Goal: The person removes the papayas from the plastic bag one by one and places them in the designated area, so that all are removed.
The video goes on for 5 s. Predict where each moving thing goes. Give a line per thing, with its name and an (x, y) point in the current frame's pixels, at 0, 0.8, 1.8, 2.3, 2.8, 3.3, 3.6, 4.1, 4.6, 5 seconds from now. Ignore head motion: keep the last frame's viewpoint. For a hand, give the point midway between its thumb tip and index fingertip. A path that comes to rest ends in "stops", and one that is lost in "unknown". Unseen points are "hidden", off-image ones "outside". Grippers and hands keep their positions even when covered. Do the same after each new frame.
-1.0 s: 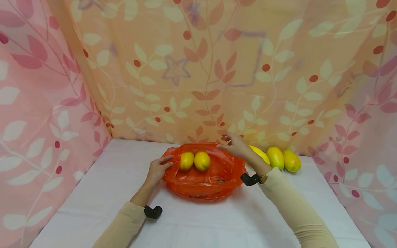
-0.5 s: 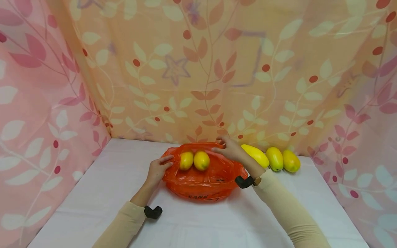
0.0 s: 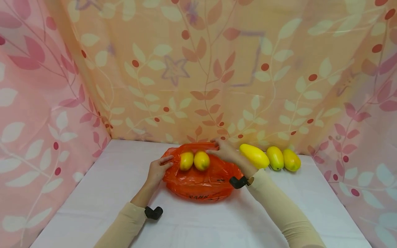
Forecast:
yellow papaya: (202, 161) (202, 161) (202, 163) (202, 163) (202, 163) (202, 163) (204, 157) (213, 150) (223, 143) (233, 140)
right hand: (208, 147) (198, 155) (199, 160) (197, 162) (197, 162) (199, 160) (202, 155) (212, 147) (223, 140) (234, 137)

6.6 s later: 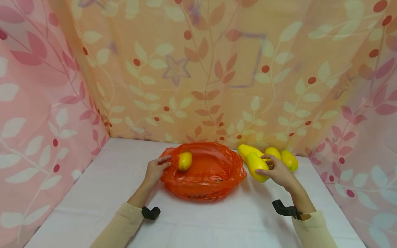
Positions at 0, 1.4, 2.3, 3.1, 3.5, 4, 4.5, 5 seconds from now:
yellow papaya: (258, 167) (258, 181) stops
right hand: (259, 165) (258, 179) (259, 177) (264, 169) (260, 157) (246, 150) (230, 148) (215, 152)

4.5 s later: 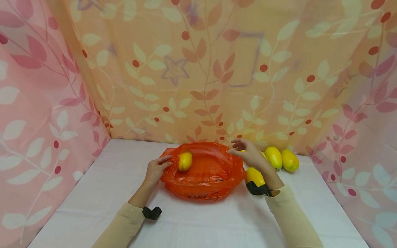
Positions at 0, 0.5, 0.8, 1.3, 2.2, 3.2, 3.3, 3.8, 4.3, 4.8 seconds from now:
yellow papaya: (185, 162) (185, 162) (185, 162) (185, 162) (185, 162) (185, 165) (186, 166) (187, 166) (188, 163) (195, 156)
right hand: (229, 148) (214, 152) (208, 152) (200, 154) (185, 159) (180, 161) (181, 162) (184, 163) (185, 159) (193, 151)

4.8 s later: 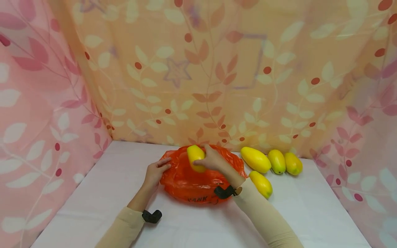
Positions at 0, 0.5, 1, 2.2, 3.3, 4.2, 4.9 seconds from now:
yellow papaya: (197, 158) (204, 154) (213, 152) (268, 153) (288, 180) (288, 185) (285, 187)
right hand: (195, 154) (202, 150) (212, 149) (268, 148) (290, 175) (288, 179) (285, 182)

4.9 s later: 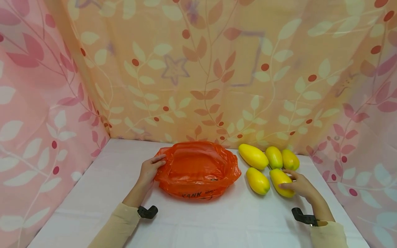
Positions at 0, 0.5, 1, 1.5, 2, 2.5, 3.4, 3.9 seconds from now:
right hand: (282, 178) (282, 178) (283, 178) (282, 178) (281, 178) (282, 177) (293, 169) (286, 167)

